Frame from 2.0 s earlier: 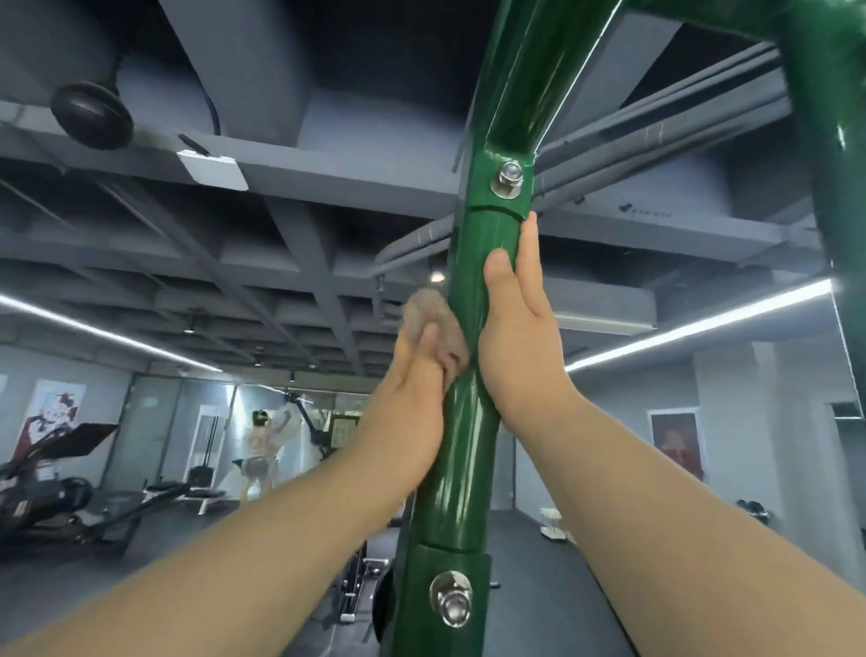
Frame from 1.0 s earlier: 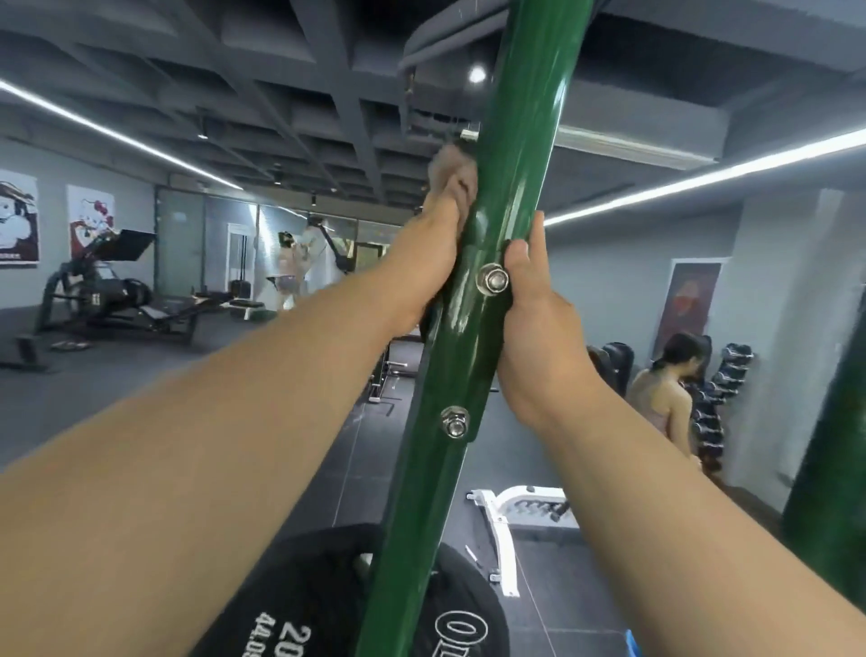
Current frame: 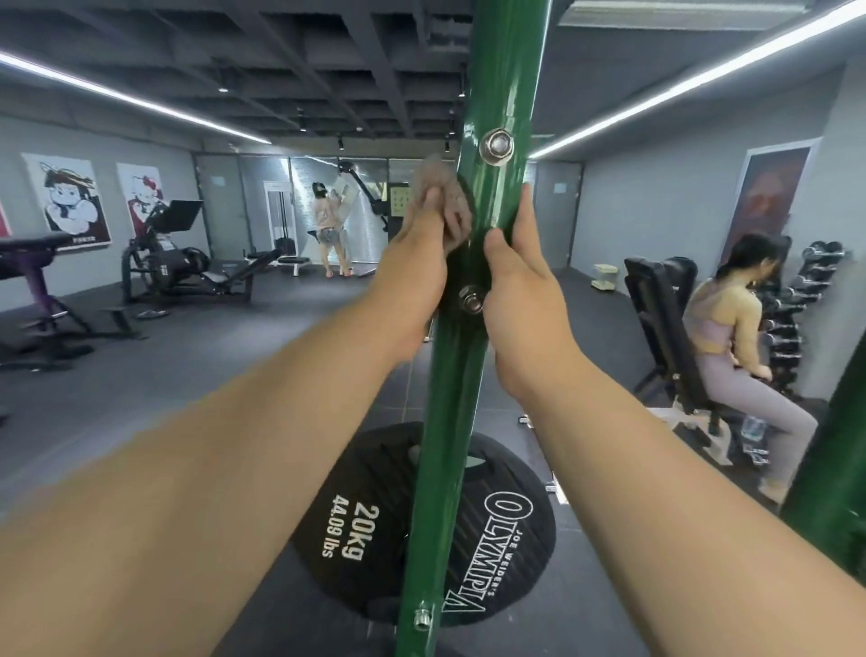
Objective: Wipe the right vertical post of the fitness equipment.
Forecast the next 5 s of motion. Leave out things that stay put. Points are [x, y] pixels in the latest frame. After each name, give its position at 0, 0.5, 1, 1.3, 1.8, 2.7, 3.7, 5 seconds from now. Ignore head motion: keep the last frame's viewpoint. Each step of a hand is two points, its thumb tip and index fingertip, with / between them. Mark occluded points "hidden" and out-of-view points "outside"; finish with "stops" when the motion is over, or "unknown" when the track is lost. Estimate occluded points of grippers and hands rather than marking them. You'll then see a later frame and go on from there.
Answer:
small brownish-gray cleaning cloth: [441, 201] [436, 359] [588, 212] [520, 221] [528, 199] [490, 394] [476, 450] [463, 348]
left hand: [446, 179]/[451, 208] [438, 341]/[434, 346] [484, 213]/[501, 200] [497, 232]/[461, 223] [469, 255]/[424, 243] [463, 260]/[471, 283] [476, 323]/[454, 339] [431, 370]/[445, 375]
right hand: [492, 228]/[517, 174] [495, 322]/[482, 293] [627, 192]/[612, 187] [526, 228]/[510, 216] [529, 202]/[520, 182] [490, 396]/[481, 381] [477, 438]/[469, 432] [460, 316]/[432, 333]

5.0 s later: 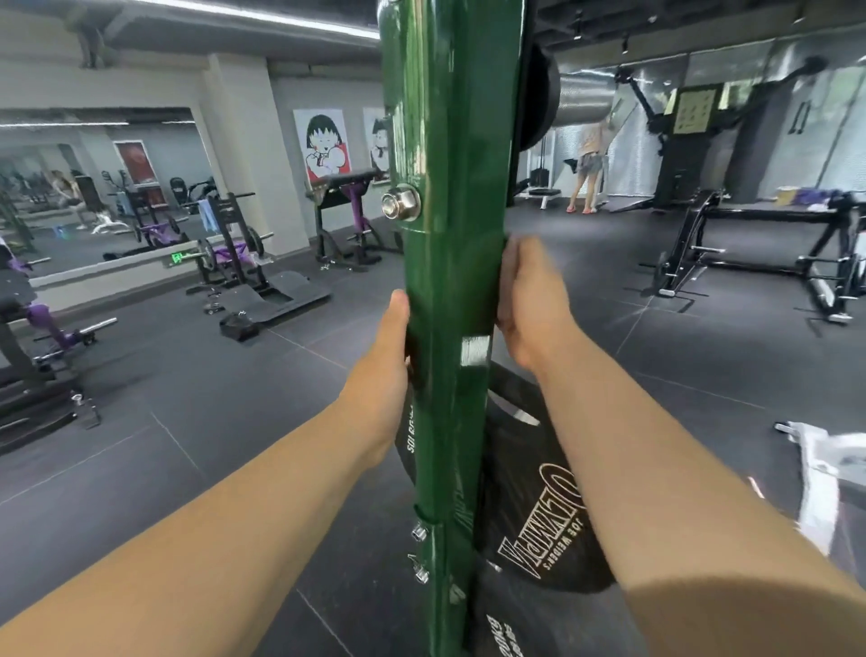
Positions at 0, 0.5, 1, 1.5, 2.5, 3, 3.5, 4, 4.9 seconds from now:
small brownish-gray cleaning cloth: [507, 282] [465, 353] [449, 319] [399, 351] [446, 267] [444, 313] [427, 349] [437, 321] hidden
left hand: [402, 290]/[448, 304] [403, 340]/[443, 324] [373, 349]/[425, 351] [359, 307]/[358, 268] [364, 183]/[399, 200] [394, 269]/[405, 282] [418, 265]/[436, 269] [441, 268]/[470, 293] [431, 459]/[452, 465]
right hand: [509, 242]/[469, 258] [463, 359]/[499, 316] [419, 335]/[498, 276] [409, 361]/[411, 322] [481, 260]/[453, 281] [485, 292]/[456, 291] [484, 315]/[502, 292] [465, 328]/[483, 313] [468, 451]/[462, 429]

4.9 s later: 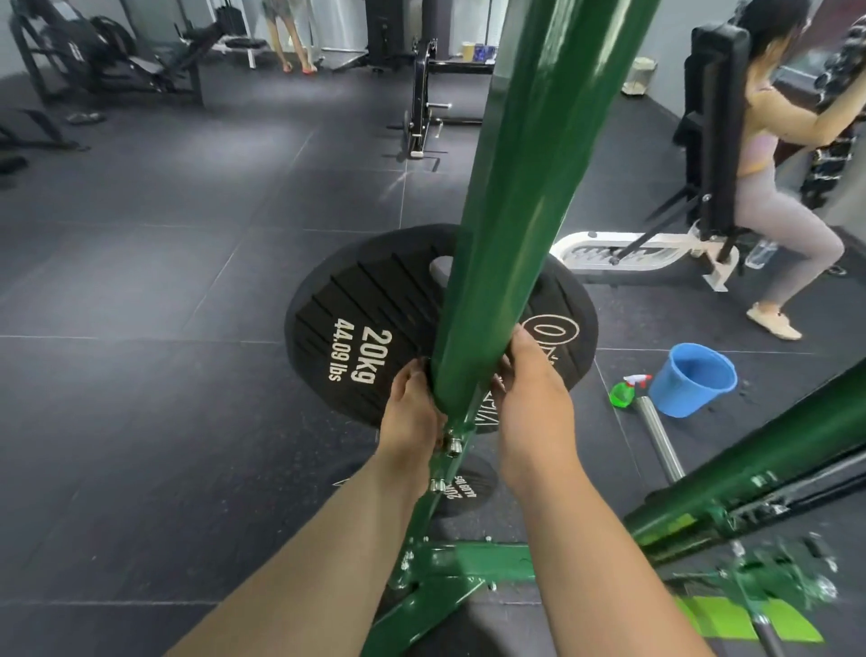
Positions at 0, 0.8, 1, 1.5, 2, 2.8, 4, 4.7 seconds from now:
small brownish-gray cleaning cloth: hidden [445, 406] [461, 411] [473, 415] [507, 352] [490, 348] [497, 399] [479, 400]
left hand: [421, 368]/[440, 363] [461, 410]/[433, 360] [435, 386]/[459, 361] [438, 404]/[451, 375] [430, 322]/[462, 319] [419, 327]/[451, 331] [426, 344]/[418, 350] [426, 405]/[436, 394]
right hand: [508, 330]/[480, 312] [500, 371]/[475, 400] [454, 408]/[453, 385] [491, 427]/[488, 407] [523, 335]/[490, 333] [486, 330]/[479, 329] [488, 410]/[495, 415] [479, 414]/[486, 369]

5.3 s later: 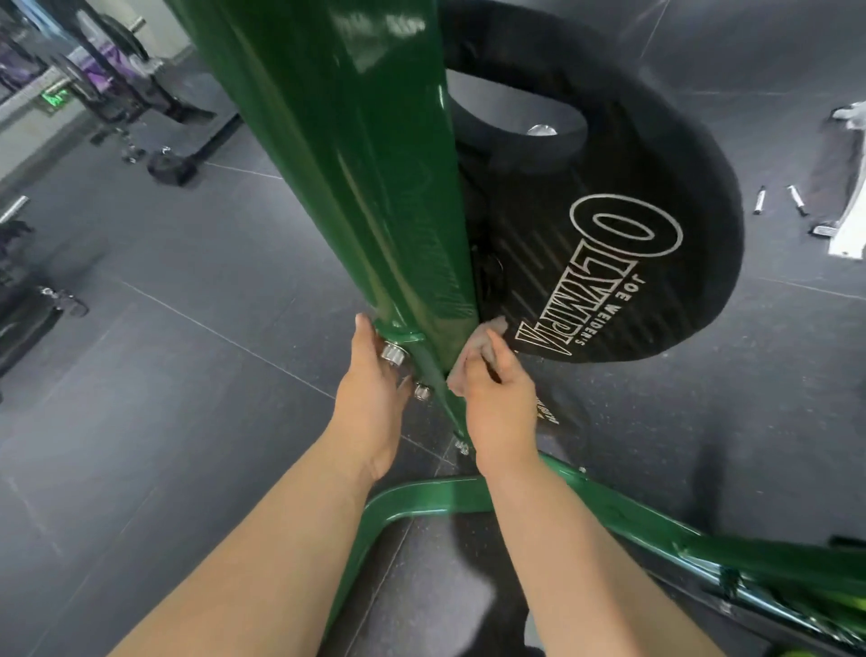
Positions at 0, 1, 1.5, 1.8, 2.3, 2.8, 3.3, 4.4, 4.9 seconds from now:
small brownish-gray cleaning cloth: [475, 354] [476, 367] [476, 374] [473, 391] [416, 364] [385, 365] [365, 324] [411, 352] [423, 356]
left hand: [372, 307]/[404, 301] [414, 365]/[431, 343] [404, 330]/[437, 309] unknown
right hand: [466, 352]/[468, 329] [473, 383]/[474, 342] [468, 375]/[473, 351] [470, 389]/[467, 370] [439, 381]/[414, 365] [406, 394]/[386, 361] [438, 390]/[414, 373] [441, 367]/[451, 344] [438, 370]/[442, 355]

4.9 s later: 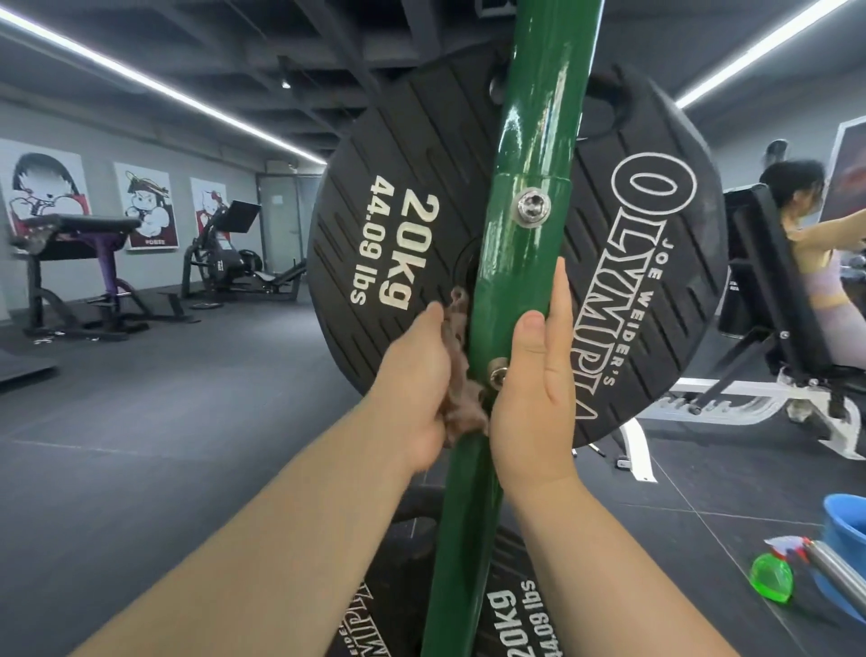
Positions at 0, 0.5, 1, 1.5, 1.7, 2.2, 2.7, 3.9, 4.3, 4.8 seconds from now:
small brownish-gray cleaning cloth: [460, 373] [438, 472] [431, 482] [452, 454] [462, 372] [476, 483] [473, 480] [517, 444] [537, 416] [522, 373]
left hand: [450, 298]/[498, 312] [428, 397]/[477, 427] [445, 426]/[481, 455] [457, 405]/[497, 430] [470, 319]/[488, 365] [475, 499]/[469, 435] [479, 510]/[458, 450] [485, 410]/[471, 380] [504, 412]/[473, 380] [503, 411]/[475, 388]
right hand: [532, 312]/[557, 255] [529, 330]/[547, 271] [498, 443]/[523, 388] [494, 451]/[518, 396] [498, 455]/[516, 404] [525, 503]/[490, 501] [509, 471]/[513, 438] [531, 403]/[519, 388] [529, 418]/[540, 376] [532, 332]/[480, 342]

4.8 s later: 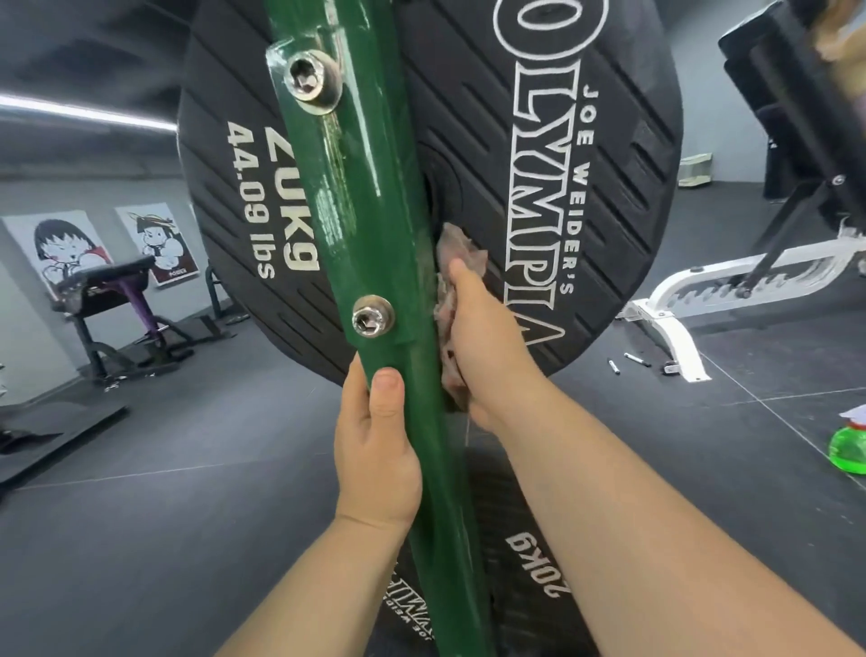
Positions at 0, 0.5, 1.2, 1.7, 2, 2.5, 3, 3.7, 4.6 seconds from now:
small brownish-gray cleaning cloth: [455, 305] [465, 388] [472, 467] [481, 489] [491, 566] [494, 621] [495, 597] [466, 634] [464, 633]
left hand: [392, 358]/[402, 337] [371, 361]/[400, 350] [364, 421]/[439, 414] [385, 464]/[454, 474] [394, 471]/[450, 490] [400, 506]/[456, 516] [410, 513]/[458, 531] outside/[444, 635] [473, 653]/[436, 599]
right hand: [442, 254]/[406, 284] [451, 350]/[418, 380] [468, 420]/[430, 453] [484, 443]/[444, 454] [486, 518]/[453, 532] [477, 574]/[462, 601] [482, 562]/[458, 579] [487, 593]/[475, 574] [509, 527]/[486, 491]

